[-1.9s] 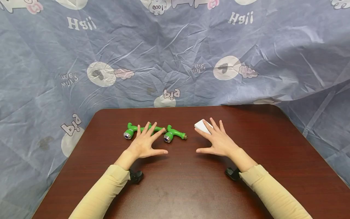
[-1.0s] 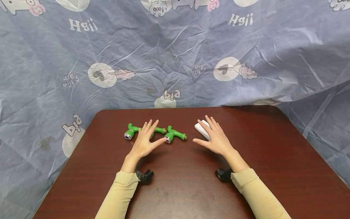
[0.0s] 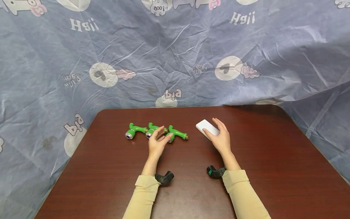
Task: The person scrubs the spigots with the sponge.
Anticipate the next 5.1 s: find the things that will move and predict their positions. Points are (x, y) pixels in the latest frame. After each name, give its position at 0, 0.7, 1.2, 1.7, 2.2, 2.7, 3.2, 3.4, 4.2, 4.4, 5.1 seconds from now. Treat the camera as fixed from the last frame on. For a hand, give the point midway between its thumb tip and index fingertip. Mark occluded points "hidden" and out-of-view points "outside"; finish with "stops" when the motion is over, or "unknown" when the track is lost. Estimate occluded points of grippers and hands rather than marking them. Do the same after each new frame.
green spigot: (175, 133) (175, 133) (175, 133) (174, 131) (175, 119) (174, 126) (181, 123) (182, 119) (179, 118) stops
white sponge: (207, 128) (207, 128) (209, 130) (210, 128) (201, 115) (184, 120) (190, 116) (201, 111) (197, 115) (200, 113) (192, 115)
left hand: (171, 130) (173, 137) (173, 137) (173, 135) (171, 125) (178, 125) (179, 125) (178, 125) (175, 123) stops
right hand: (212, 124) (215, 128) (216, 131) (217, 130) (210, 120) (196, 126) (200, 122) (209, 117) (207, 120) (211, 118) (202, 121)

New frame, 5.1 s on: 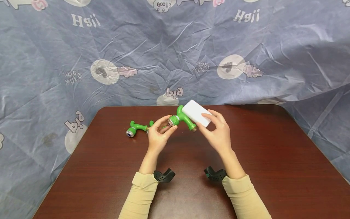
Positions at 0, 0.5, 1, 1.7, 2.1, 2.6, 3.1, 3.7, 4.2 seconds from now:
green spigot: (182, 117) (175, 121) (182, 116) (182, 115) (181, 116) (179, 119) (175, 120) (176, 119) (174, 117)
white sponge: (197, 114) (188, 117) (200, 114) (199, 116) (198, 116) (196, 116) (190, 116) (193, 115) (205, 111)
right hand: (204, 120) (198, 124) (206, 120) (206, 120) (205, 121) (205, 121) (199, 123) (201, 122) (211, 117)

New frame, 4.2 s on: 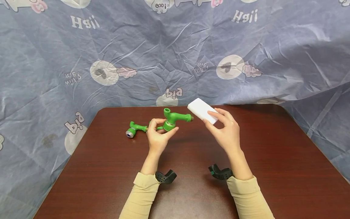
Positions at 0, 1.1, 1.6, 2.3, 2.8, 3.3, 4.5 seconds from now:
green spigot: (173, 117) (175, 117) (176, 117) (182, 120) (180, 124) (176, 125) (178, 127)
white sponge: (203, 111) (196, 114) (198, 114) (199, 111) (191, 116) (187, 118) (188, 119)
right hand: (210, 117) (206, 120) (206, 121) (208, 117) (199, 123) (193, 126) (195, 124)

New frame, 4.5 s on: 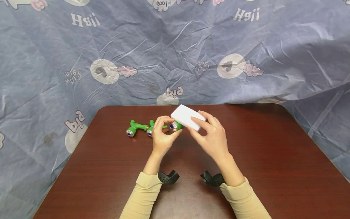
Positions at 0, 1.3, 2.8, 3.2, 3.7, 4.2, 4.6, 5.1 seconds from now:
white sponge: (189, 118) (197, 112) (196, 115) (192, 118) (193, 118) (194, 117) stops
right hand: (196, 123) (204, 118) (204, 121) (201, 124) (201, 124) (203, 123) stops

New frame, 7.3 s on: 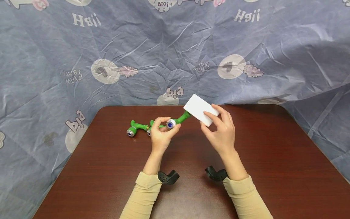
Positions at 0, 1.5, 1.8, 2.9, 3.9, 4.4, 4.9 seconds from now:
green spigot: (179, 120) (182, 128) (186, 133) (184, 130) (183, 127) (182, 124) (186, 127)
white sponge: (201, 110) (191, 117) (187, 122) (191, 117) stops
right hand: (207, 117) (201, 124) (197, 127) (200, 124) stops

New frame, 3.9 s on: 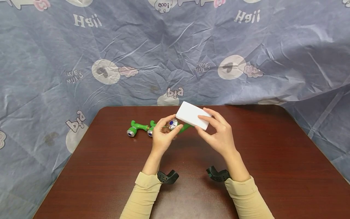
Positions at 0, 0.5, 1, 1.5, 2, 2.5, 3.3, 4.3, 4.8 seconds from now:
green spigot: (183, 128) (182, 125) (186, 127) (187, 129) (185, 128) (191, 123) (193, 125) (180, 127) (178, 127)
white sponge: (194, 116) (194, 116) (192, 116) (191, 118) (192, 118) (204, 109) (205, 110) (191, 120) (189, 119)
right hand: (202, 123) (202, 122) (201, 123) (200, 125) (201, 126) (211, 117) (213, 118) (202, 126) (201, 126)

